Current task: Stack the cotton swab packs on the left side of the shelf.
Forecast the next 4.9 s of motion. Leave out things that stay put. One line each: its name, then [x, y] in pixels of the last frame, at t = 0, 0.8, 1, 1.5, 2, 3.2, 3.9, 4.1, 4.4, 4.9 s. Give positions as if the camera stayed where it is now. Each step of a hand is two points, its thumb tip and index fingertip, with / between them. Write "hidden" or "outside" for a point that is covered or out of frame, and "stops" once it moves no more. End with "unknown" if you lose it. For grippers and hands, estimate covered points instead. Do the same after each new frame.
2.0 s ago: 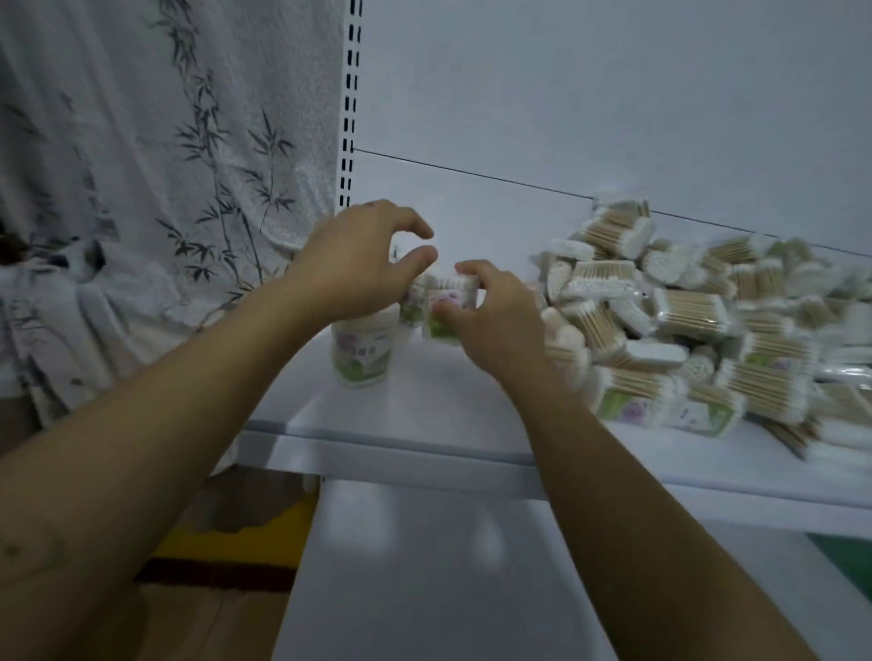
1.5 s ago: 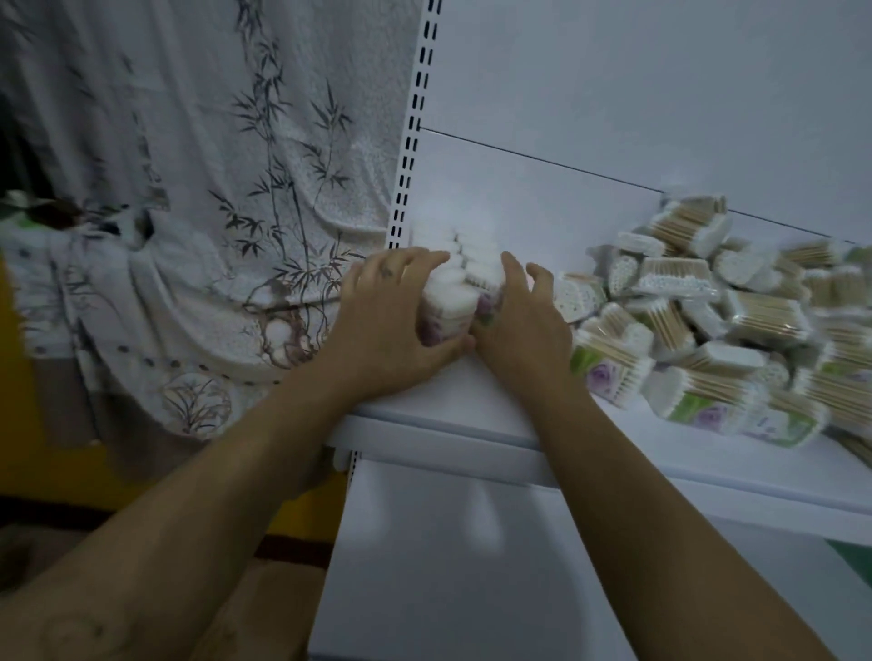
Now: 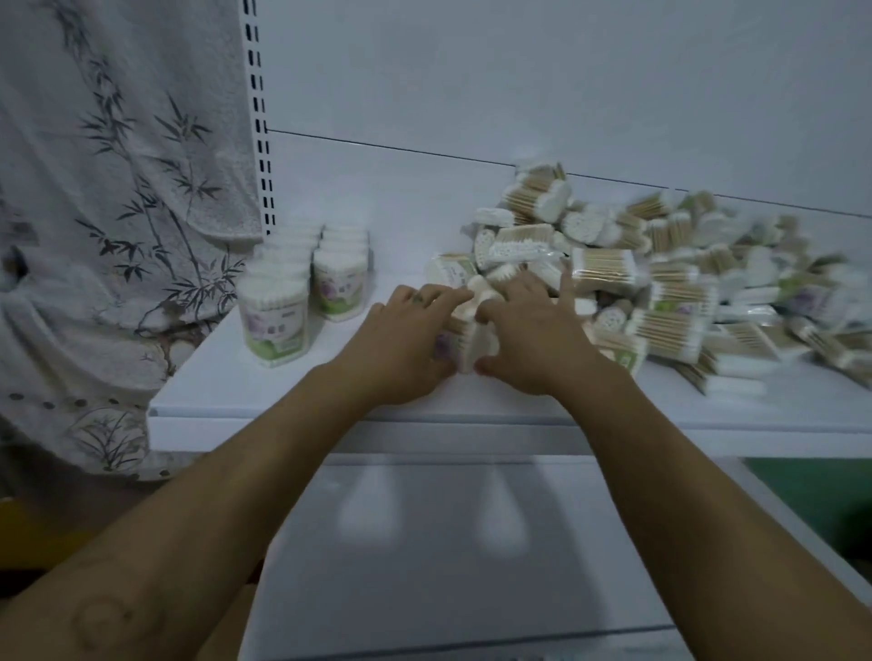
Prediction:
heart-shaped cotton swab tub: [465, 341] [374, 296] [346, 307] [337, 300] [340, 279] stops
heart-shaped cotton swab tub: hidden [486, 305] [486, 305] [486, 305] [475, 307] [364, 325] [339, 312] [347, 312] [350, 322] [360, 339]
left hand: [456, 354]/[468, 289] [311, 254]/[295, 212] [318, 326]/[281, 274] [323, 342]/[282, 275] [427, 341]/[419, 314] [341, 329]/[290, 259] [348, 334]/[304, 273] [369, 332]/[316, 249] [340, 230]/[336, 228] [361, 282]/[365, 267]
right hand: [472, 356]/[475, 310] [367, 303]/[374, 255] [337, 312]/[345, 267] [323, 310]/[340, 249] [483, 314]/[461, 288] [366, 322]/[363, 278] [343, 316]/[340, 276] [351, 324]/[350, 283] [354, 333]/[353, 289] [375, 339]/[368, 297]

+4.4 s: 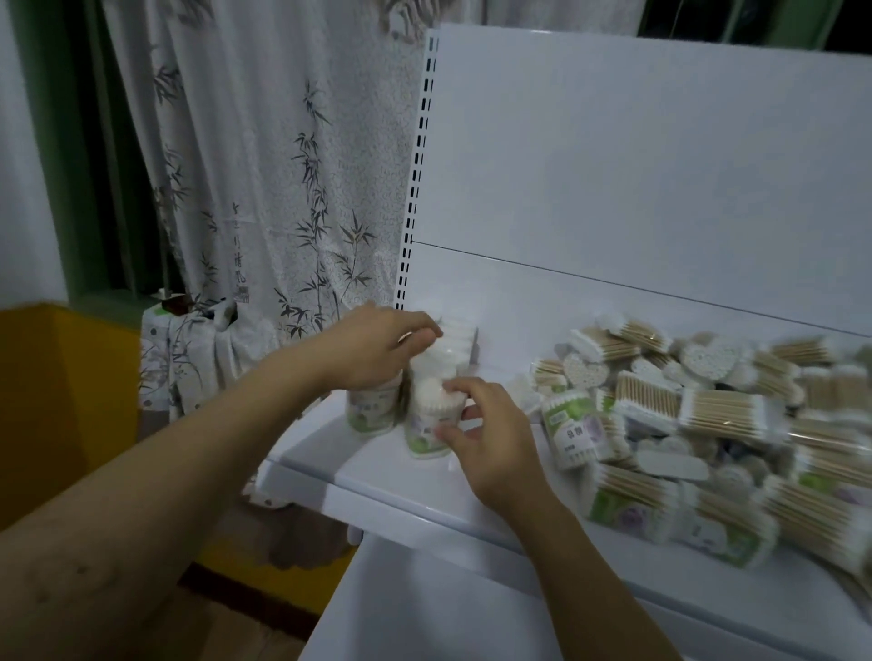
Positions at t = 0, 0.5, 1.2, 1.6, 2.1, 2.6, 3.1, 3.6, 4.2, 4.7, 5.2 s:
heart-shaped cotton swab tub: [433, 417] [439, 434] [432, 417] [432, 415] [425, 411] stops
heart-shaped cotton swab tub: [575, 429] [575, 429] [575, 429] [575, 429] [575, 429] [575, 429] [575, 429] [577, 431] [549, 279] [521, 297] [491, 343]
left hand: [440, 338]/[440, 333] [452, 382]/[460, 368] [429, 359]/[434, 339] [395, 427]/[390, 350] [374, 374]/[389, 319] [389, 335]/[415, 344] [449, 332]/[466, 328] [548, 403]/[561, 376] [556, 305]/[527, 282] [523, 292]/[507, 268] [475, 328]/[475, 319]
right hand: [434, 428]/[440, 390] [450, 439]/[449, 401] [447, 417]/[440, 382] [411, 431]/[427, 364] [397, 411]/[429, 337] [443, 364]/[445, 353] [516, 357]/[514, 339] [570, 440]/[562, 392] [554, 270]/[564, 289] [509, 311]/[514, 267] [485, 341]/[501, 318]

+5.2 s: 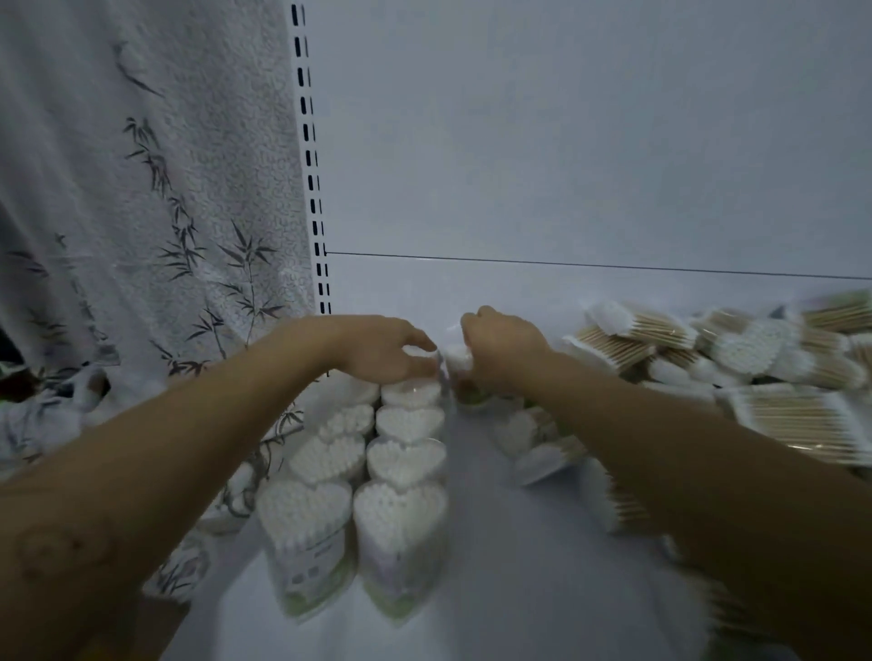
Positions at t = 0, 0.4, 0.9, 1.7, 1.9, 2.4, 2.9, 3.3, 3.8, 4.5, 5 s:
heart-shaped cotton swab tub: [522, 429] [522, 429] [522, 429] [508, 362] [502, 364] [483, 408] [466, 403] stops
heart-shaped cotton swab tub: hidden hidden hidden hidden [547, 400] [547, 400] [547, 400] [547, 400] [535, 400] [544, 299] [525, 320]
left hand: [442, 362]/[436, 342] [424, 361]/[434, 350] [451, 364]/[462, 346] [507, 370]/[504, 323] [509, 370]/[495, 327] [430, 371]/[433, 351] [421, 390]/[435, 375] [435, 378]/[445, 360] [483, 376]/[502, 365] [542, 326]/[527, 238] [501, 320]/[454, 338]
right hand: [455, 369]/[469, 333] [448, 372]/[456, 339] [489, 384]/[489, 338] [534, 353]/[519, 338] [499, 365]/[502, 320] [470, 416]/[478, 365] [465, 392]/[460, 368] [500, 370]/[492, 335] [544, 387]/[537, 377] [548, 293]/[545, 274] [537, 308]/[549, 267]

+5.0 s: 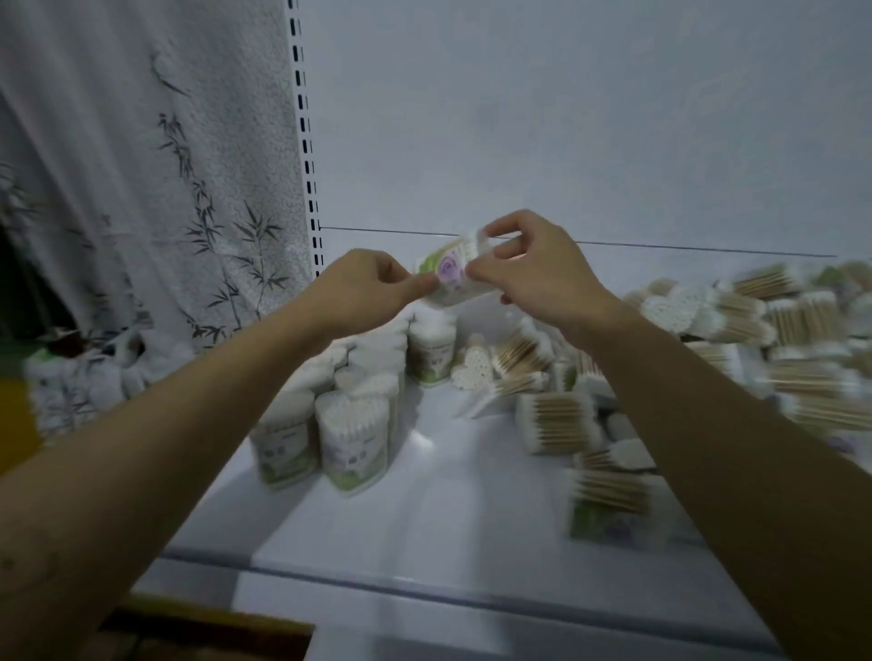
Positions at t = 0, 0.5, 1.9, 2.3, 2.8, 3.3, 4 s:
heart-shaped cotton swab tub: [454, 268] [427, 366] stops
flat bag of cotton swabs: [507, 391] [507, 391] [507, 391] [490, 399] [602, 252] [633, 265] [633, 265]
heart-shaped cotton swab tub: [473, 368] [473, 368] [473, 368] [473, 368] [473, 368] [474, 363] [503, 351]
left hand: [437, 270]/[408, 289] [368, 345]/[373, 330] [291, 430]/[346, 358] [415, 385]/[430, 339] [476, 346]/[474, 309] [465, 341]/[454, 309] [485, 354]/[482, 300]
right hand: [465, 260]/[482, 230] [426, 362]/[429, 328] [360, 430]/[380, 341] [483, 417]/[483, 368] [606, 255]/[610, 245] [489, 388]/[486, 344] [496, 356]/[505, 338]

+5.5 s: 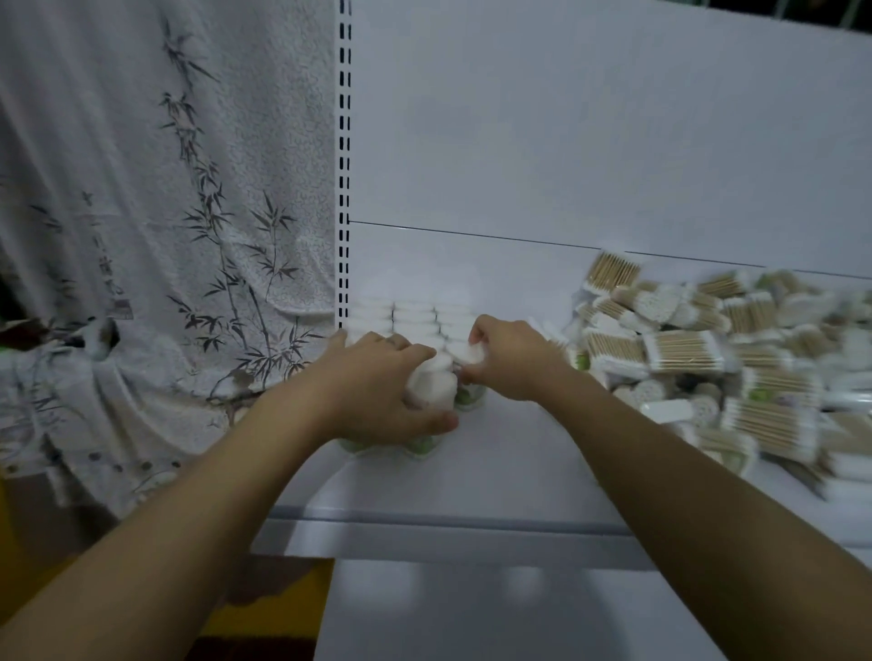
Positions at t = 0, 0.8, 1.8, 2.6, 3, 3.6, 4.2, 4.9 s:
heart-shaped cotton swab tub: [627, 462] [627, 462] [575, 375] [480, 395] [480, 391] [479, 378] stops
heart-shaped cotton swab tub: [709, 453] [709, 453] [709, 453] [709, 453] [709, 453] [709, 453] [714, 445] [647, 394]
left hand: [458, 414]/[440, 348] [500, 402]/[476, 330] [582, 378]/[570, 373] [464, 436]/[429, 368] [461, 438]/[431, 377] [509, 427]/[490, 363] [728, 475]/[728, 408] [689, 396]/[656, 356]
right hand: [457, 370]/[474, 341] [487, 366]/[484, 311] [593, 378]/[596, 331] [501, 410]/[498, 364] [488, 420]/[473, 361] [574, 426]/[570, 363] [761, 476]/[749, 411] [696, 416]/[713, 392]

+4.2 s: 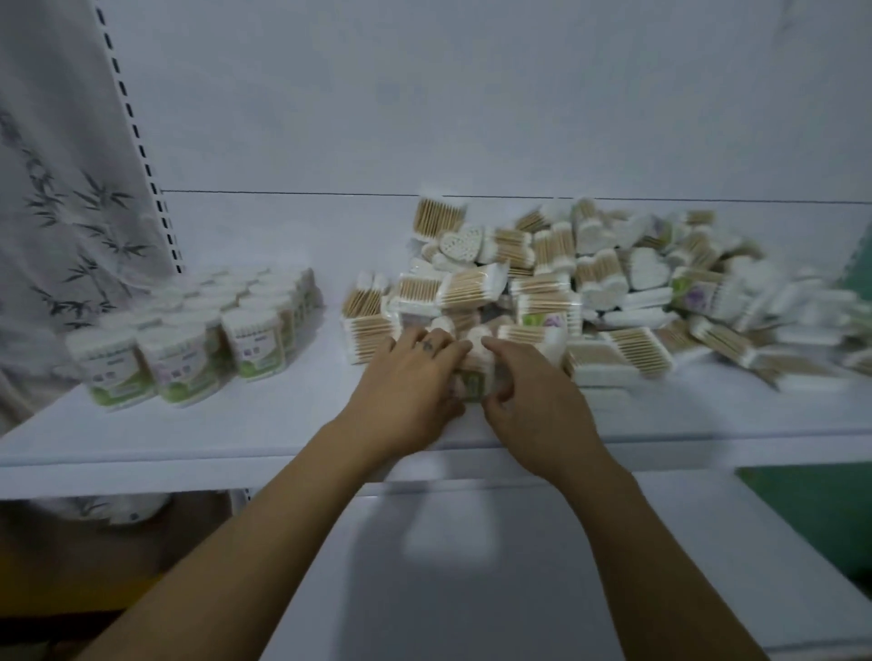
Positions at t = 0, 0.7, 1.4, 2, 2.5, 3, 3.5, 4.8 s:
heart-shaped cotton swab tub: [473, 368] [386, 324] [266, 354] [273, 359] [237, 378] stops
heart-shaped cotton swab tub: [372, 337] [372, 337] [372, 337] [372, 337] [372, 337] [372, 337] [365, 340] [312, 217]
left hand: [465, 392]/[471, 331] [368, 317]/[341, 282] [186, 366]/[152, 311] [201, 378]/[186, 338] [201, 381]/[193, 339] [268, 327]/[264, 292] [325, 316]/[330, 304] [290, 175]/[295, 212]
right hand: [485, 389]/[482, 331] [381, 335]/[406, 313] [234, 377]/[254, 355] [232, 391]/[221, 333] [233, 402]/[220, 315] [331, 323]/[321, 283] [355, 347]/[326, 313] [296, 220]/[297, 160]

